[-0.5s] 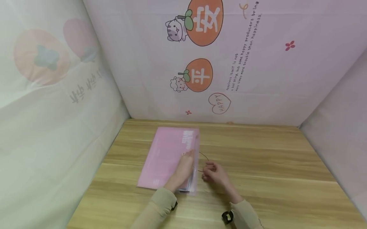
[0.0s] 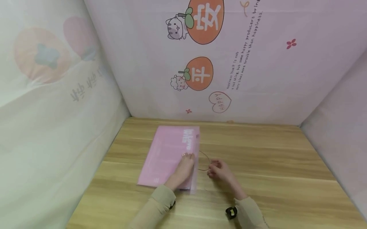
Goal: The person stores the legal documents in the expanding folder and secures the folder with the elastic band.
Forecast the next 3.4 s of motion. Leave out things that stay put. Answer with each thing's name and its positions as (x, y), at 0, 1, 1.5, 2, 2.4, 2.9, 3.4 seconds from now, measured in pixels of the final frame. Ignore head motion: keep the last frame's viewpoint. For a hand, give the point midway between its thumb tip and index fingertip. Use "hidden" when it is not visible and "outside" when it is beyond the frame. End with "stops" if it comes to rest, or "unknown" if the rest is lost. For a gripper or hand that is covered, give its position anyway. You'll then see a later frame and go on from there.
pink expanding folder: (170, 157) (173, 158) (181, 158) (191, 162) (194, 163) stops
left hand: (195, 159) (176, 158) (183, 161) (193, 164) (196, 165) (193, 166) (193, 166)
right hand: (214, 164) (213, 164) (213, 167) (215, 164) (215, 162) (211, 161) (207, 159)

